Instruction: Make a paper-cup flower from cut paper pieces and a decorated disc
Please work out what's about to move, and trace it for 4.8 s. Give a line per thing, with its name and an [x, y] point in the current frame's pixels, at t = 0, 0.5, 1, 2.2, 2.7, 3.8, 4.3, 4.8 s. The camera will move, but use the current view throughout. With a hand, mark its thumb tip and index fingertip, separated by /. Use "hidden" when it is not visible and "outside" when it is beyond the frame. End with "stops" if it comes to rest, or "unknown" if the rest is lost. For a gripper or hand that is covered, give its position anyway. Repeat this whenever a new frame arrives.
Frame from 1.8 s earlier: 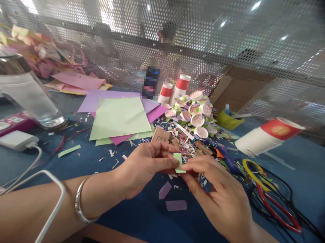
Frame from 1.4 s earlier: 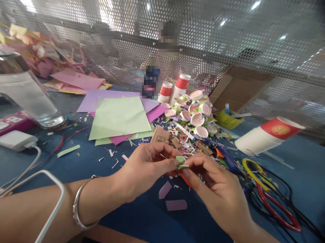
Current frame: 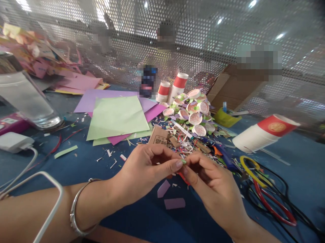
small light green paper piece: [183, 162] [181, 162] [179, 163] [174, 150] [181, 160] [180, 151] [180, 153] [180, 156]
small black thread snips: hidden hidden hidden [236, 212] [216, 183] [193, 160] [190, 164] [190, 166]
left hand: [189, 164]/[183, 167] [181, 161]/[180, 165] [183, 168]/[181, 171] [175, 150]/[169, 154] [185, 160]/[175, 161] [183, 150]/[175, 155] [183, 154]/[176, 158] [186, 155]/[174, 159]
right hand: [180, 166]/[182, 173] [182, 165]/[183, 169] [184, 164]/[185, 171] [234, 213]/[233, 216] [208, 177]/[211, 182] [193, 157]/[187, 162] [191, 162]/[187, 165] [190, 163]/[186, 169]

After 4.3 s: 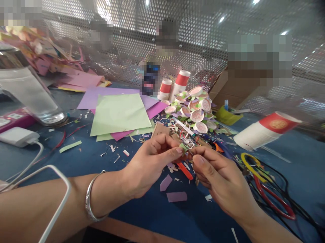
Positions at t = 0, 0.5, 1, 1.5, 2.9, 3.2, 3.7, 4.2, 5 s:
small light green paper piece: [183, 147] [183, 150] [184, 151] [184, 151] [179, 150] [179, 151] [180, 153] [182, 154] [183, 166]
small black thread snips: [193, 158] [192, 160] [193, 159] [193, 159] [192, 164] [192, 164] [192, 165] [192, 165] [198, 167]
left hand: [187, 148]/[179, 152] [189, 148]/[177, 153] [190, 149]/[178, 154] [186, 148]/[178, 154] [190, 152]/[177, 154] [192, 153]/[177, 155] [190, 155]/[177, 157] [195, 155]/[181, 159] [190, 159]/[181, 164]
right hand: [194, 156]/[190, 159] [193, 157]/[188, 164] [194, 157]/[189, 169] [195, 155]/[190, 167] [196, 162]/[194, 175] [196, 161]/[195, 176] [195, 162]/[194, 177] [190, 160]/[189, 161] [186, 168]/[187, 170]

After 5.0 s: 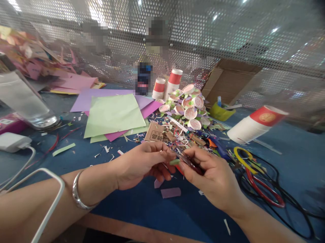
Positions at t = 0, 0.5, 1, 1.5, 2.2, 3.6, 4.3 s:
small light green paper piece: [175, 162] [177, 162] [177, 159] [170, 151] [170, 150] [171, 152] [178, 161]
small black thread snips: [189, 162] [191, 158] [192, 159] [185, 163] [183, 158] [186, 160] [194, 155]
left hand: [180, 155]/[173, 160] [185, 162]/[169, 153] [183, 162]/[168, 151] [179, 152]/[170, 153] [178, 152]/[172, 153] [179, 153]/[172, 156] [187, 166]/[174, 152]
right hand: [178, 164]/[179, 166] [178, 159]/[177, 159] [178, 160]/[179, 164] [183, 157]/[179, 163] [177, 161]/[172, 161] [184, 152]/[181, 159] [180, 158]/[182, 164]

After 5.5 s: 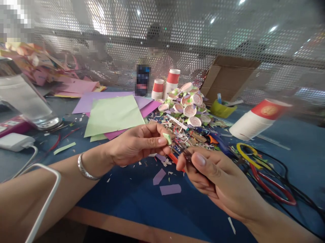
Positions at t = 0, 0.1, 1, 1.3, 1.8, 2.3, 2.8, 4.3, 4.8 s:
small light green paper piece: [168, 138] [168, 139] [171, 144] [170, 146] [170, 155] [169, 158] [168, 160] [170, 152] [161, 143]
small black thread snips: [187, 154] [187, 155] [187, 157] [186, 158] [183, 163] [181, 165] [179, 165] [189, 151] [193, 158]
left hand: [169, 142]/[166, 138] [169, 143]/[165, 140] [173, 146]/[168, 145] [172, 149]/[166, 149] [172, 159]/[164, 158] [168, 162]/[162, 161] [167, 166]/[161, 163] [167, 153]/[165, 157] [160, 142]/[149, 148]
right hand: [191, 151]/[181, 172] [191, 152]/[181, 173] [188, 152]/[182, 175] [186, 152]/[185, 177] [181, 157]/[184, 184] [178, 159]/[186, 185] [177, 161]/[190, 188] [174, 158]/[179, 158] [184, 158]/[190, 157]

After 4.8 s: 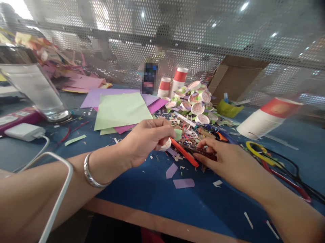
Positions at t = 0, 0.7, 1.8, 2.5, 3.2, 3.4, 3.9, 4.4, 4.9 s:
small light green paper piece: [177, 134] [190, 152] [193, 149] [195, 151] [198, 153] [198, 152] [197, 153] [197, 151] [209, 161]
left hand: [175, 134]/[165, 138] [189, 149]/[178, 154] [197, 149]/[190, 151] [191, 152]/[191, 153] [199, 156]/[199, 157] [201, 158]/[196, 155] [193, 159]/[195, 165] [193, 156]/[193, 162] [212, 166]/[202, 170]
right hand: [195, 153]/[200, 153] [200, 156]/[192, 152] [197, 152]/[197, 152] [197, 153]/[198, 156] [199, 157]/[205, 160] [199, 156]/[206, 161] [197, 156]/[204, 161] [191, 161]/[200, 159] [207, 162]/[212, 172]

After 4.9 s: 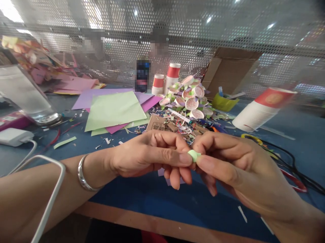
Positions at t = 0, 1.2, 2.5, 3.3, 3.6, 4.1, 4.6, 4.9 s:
small light green paper piece: [194, 156] hidden [181, 146] [181, 148] [182, 148] [180, 149] stops
left hand: [197, 161]/[187, 166] [181, 157]/[175, 165] [189, 143]/[179, 152] [184, 146]/[180, 152] [186, 150]/[181, 153] [183, 152]/[182, 155] [183, 147]/[180, 152] [184, 145]/[181, 152]
right hand: [192, 157]/[198, 167] [181, 155]/[186, 161] [185, 151]/[184, 151] [185, 152]/[183, 157] [188, 152]/[185, 158] [186, 151]/[184, 159] [184, 152]/[185, 160] [185, 153]/[187, 161]

